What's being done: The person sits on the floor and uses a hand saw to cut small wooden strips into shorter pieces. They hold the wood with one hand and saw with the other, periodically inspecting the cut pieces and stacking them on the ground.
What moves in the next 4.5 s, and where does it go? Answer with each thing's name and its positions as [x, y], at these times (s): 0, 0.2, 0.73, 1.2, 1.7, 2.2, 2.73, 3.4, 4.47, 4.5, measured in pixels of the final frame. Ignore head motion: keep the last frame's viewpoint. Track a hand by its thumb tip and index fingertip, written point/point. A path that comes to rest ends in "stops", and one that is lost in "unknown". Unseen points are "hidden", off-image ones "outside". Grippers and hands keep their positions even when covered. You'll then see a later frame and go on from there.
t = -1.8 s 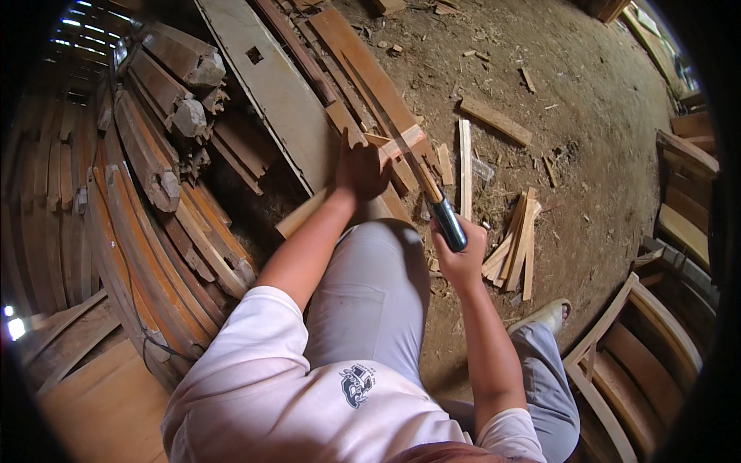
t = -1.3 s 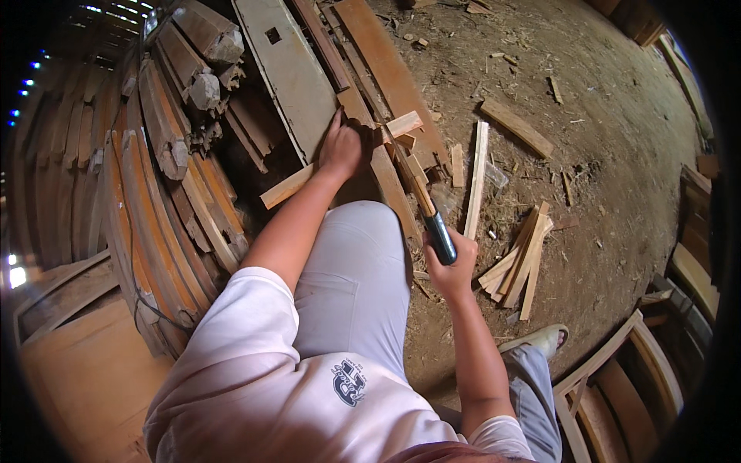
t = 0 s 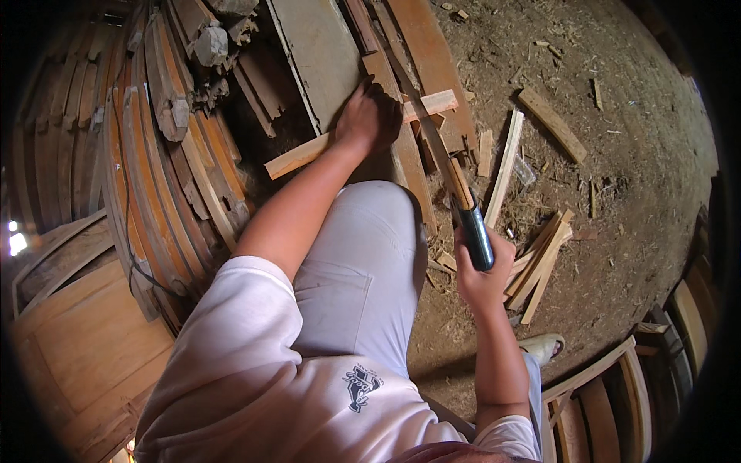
hand saw with dark green and wooden handle: [447, 171] [446, 172] [450, 198] [437, 173] [437, 165] [433, 155] [432, 167] [437, 168] [425, 138] [427, 138]
left hand: [396, 110]/[391, 111] [394, 115]/[390, 110] [381, 109]/[381, 107] [385, 111]/[387, 108] [397, 110]/[398, 107] [399, 117]/[393, 116] stops
right hand: [461, 244]/[462, 237] [459, 245]/[459, 239] [466, 276]/[469, 269] [445, 247]/[446, 242] [441, 244]/[443, 240] [440, 237]/[443, 231] [436, 244]/[440, 242] [440, 244]/[442, 240] [427, 207]/[429, 204] [430, 212]/[432, 209]

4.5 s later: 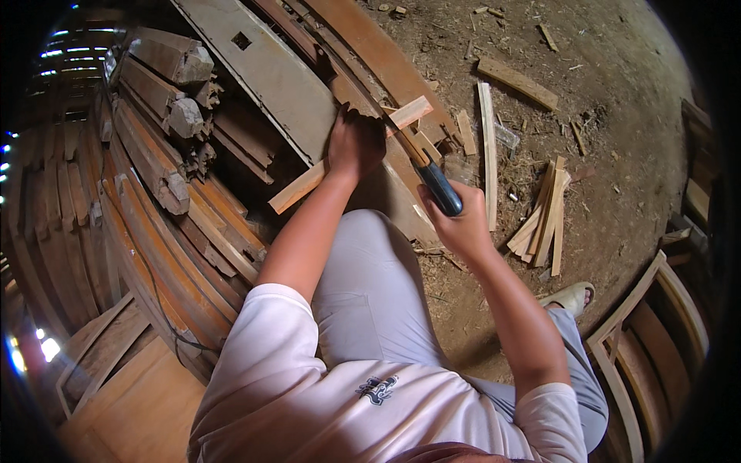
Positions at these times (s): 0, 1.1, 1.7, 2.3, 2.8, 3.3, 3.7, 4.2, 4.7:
hand saw with dark green and wooden handle: [405, 141] [419, 152] [414, 151] [423, 149] [418, 152] [421, 149] [440, 185] [423, 163] [426, 152]
reddish-brown wooden strip: [318, 172] [321, 170] [312, 164] [313, 163] [317, 161] [303, 177] [311, 174] [314, 167] [314, 165]
left hand: [379, 130]/[374, 132] [373, 129]/[372, 126] [360, 125]/[357, 120] [373, 116]/[362, 112] [371, 119]/[371, 113] [379, 126]/[377, 118] [378, 127]/[374, 118] [370, 119]/[372, 112] [371, 119]/[373, 110]
right hand: [431, 206]/[432, 202] [441, 216]/[443, 213] [430, 204]/[433, 203] [443, 207]/[444, 204] [440, 205]/[441, 206] [446, 201]/[446, 199] [462, 240]/[462, 238] [445, 219]/[446, 217] [454, 214]/[453, 213]

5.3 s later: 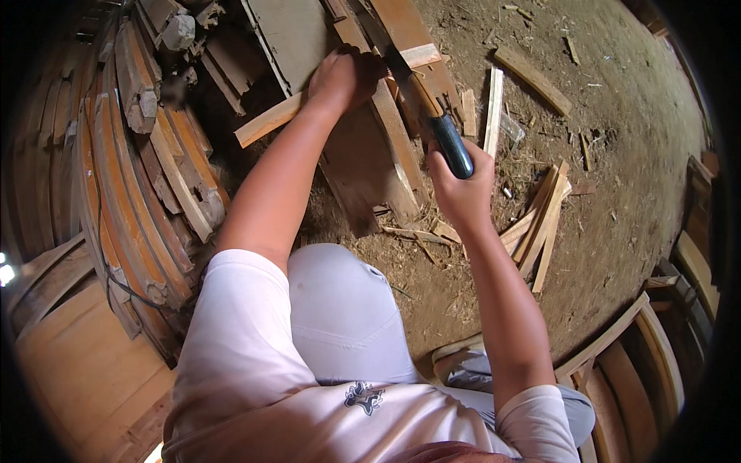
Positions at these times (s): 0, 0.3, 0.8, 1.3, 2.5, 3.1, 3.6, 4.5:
hand saw with dark green and wooden handle: [417, 88] [451, 172] [453, 185] [435, 125] [438, 131] [445, 158] [421, 96] [401, 66]
left hand: [371, 69]/[376, 63] [365, 71]/[364, 63] [356, 74]/[359, 70] [371, 68]/[374, 67] [364, 72]/[373, 68] [359, 67]/[366, 63] [368, 68]/[374, 63] [374, 68]/[381, 64]
right hand: [434, 161]/[435, 162] [467, 238]/[466, 233] [466, 255]/[466, 254] [454, 195]/[456, 191] [456, 203]/[455, 195] [457, 231]/[457, 228] [437, 160]/[440, 160] [421, 132]/[424, 133]

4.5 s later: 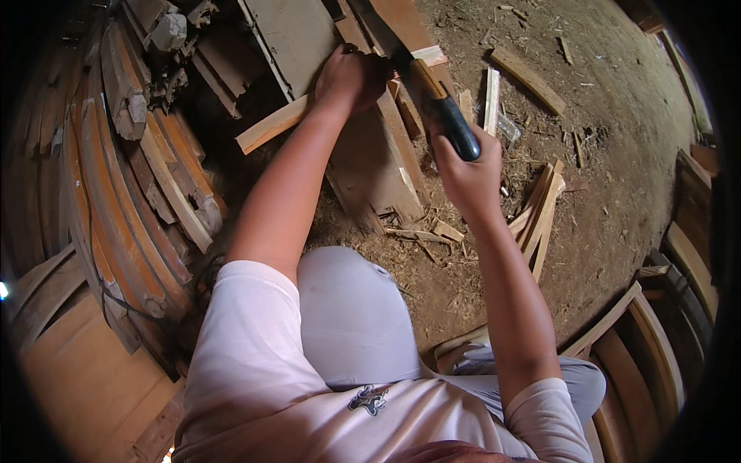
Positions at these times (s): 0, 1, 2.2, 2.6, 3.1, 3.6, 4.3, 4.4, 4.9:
hand saw with dark green and wooden handle: [417, 72] [431, 100] [425, 92] [462, 180] [468, 191] [465, 188] [449, 142] [443, 113] [442, 128]
reddish-brown wooden strip: [301, 109] [305, 111] [305, 104] [304, 106] [303, 106] [302, 107] [297, 106] [317, 107] [306, 104]
left hand: [381, 70]/[387, 66] [365, 61]/[361, 51] [378, 71]/[386, 67] [387, 79]/[384, 73] [383, 78]/[381, 74] [387, 78]/[375, 76] [374, 73]/[374, 70] [367, 65]/[367, 65] [376, 71]/[374, 69]
right hand: [435, 140]/[437, 140] [447, 171]/[446, 166] [436, 169]/[438, 166] [473, 255]/[474, 252] [486, 268]/[486, 261] [484, 266]/[485, 260] [467, 220]/[468, 214] [448, 191]/[449, 188] [454, 209]/[454, 209]

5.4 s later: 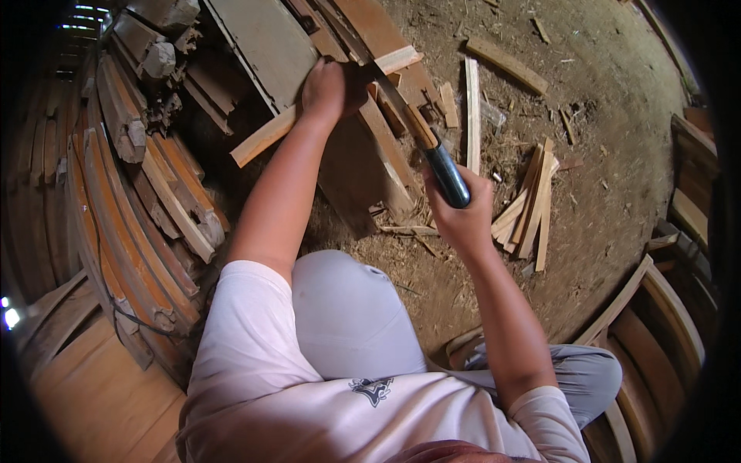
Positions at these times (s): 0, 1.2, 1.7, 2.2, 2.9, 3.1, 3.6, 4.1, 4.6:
hand saw with dark green and wooden handle: [409, 116] [419, 115] [401, 85] [411, 94] [421, 118] [431, 134] [434, 136] [437, 137] [442, 146]
left hand: [347, 80]/[347, 74] [353, 92]/[345, 85] [367, 88]/[374, 81] [359, 78]/[359, 82] [350, 81]/[349, 83] [346, 80]/[345, 87] [350, 79]/[349, 85] stops
right hand: [429, 184]/[431, 182] [430, 181]/[430, 180] [419, 148]/[421, 147] [435, 163]/[435, 158] [437, 182]/[438, 176] [453, 199]/[452, 195] [454, 203]/[453, 200] [458, 200]/[459, 197] [461, 205]/[459, 201]

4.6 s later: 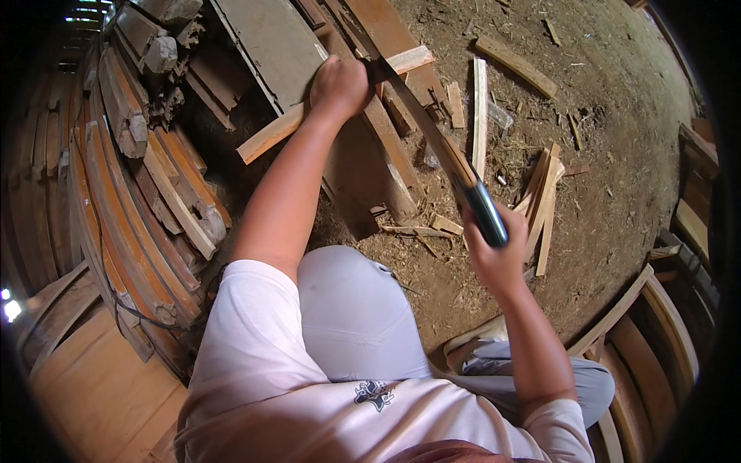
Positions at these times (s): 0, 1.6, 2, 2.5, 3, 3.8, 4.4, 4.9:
hand saw with dark green and wooden handle: [446, 150] [672, 227] [674, 258] [674, 249] [674, 238] [668, 219] [673, 266] [662, 265]
reddish-brown wooden strip: [298, 116] [444, 169] [456, 155] [456, 154] [461, 156] [590, 214] [617, 288] [611, 285]
long pale wooden strip: [479, 120] [479, 120] [479, 120] [489, 106] [486, 105] [638, 185] [637, 290] [632, 285]
left hand: [356, 78]/[355, 81] [476, 90]/[447, 97] [475, 121]/[433, 92] [472, 159]/[453, 142] [466, 155]/[452, 138] [603, 212]/[598, 203] [623, 300]/[622, 276] [627, 291]/[623, 274]
right hand: [463, 213]/[461, 208] [672, 250]/[664, 257] [674, 275]/[668, 290] [674, 266]/[668, 281] [674, 267]/[668, 279] [670, 243]/[662, 237] [687, 242]/[684, 248] [690, 238]/[684, 243]

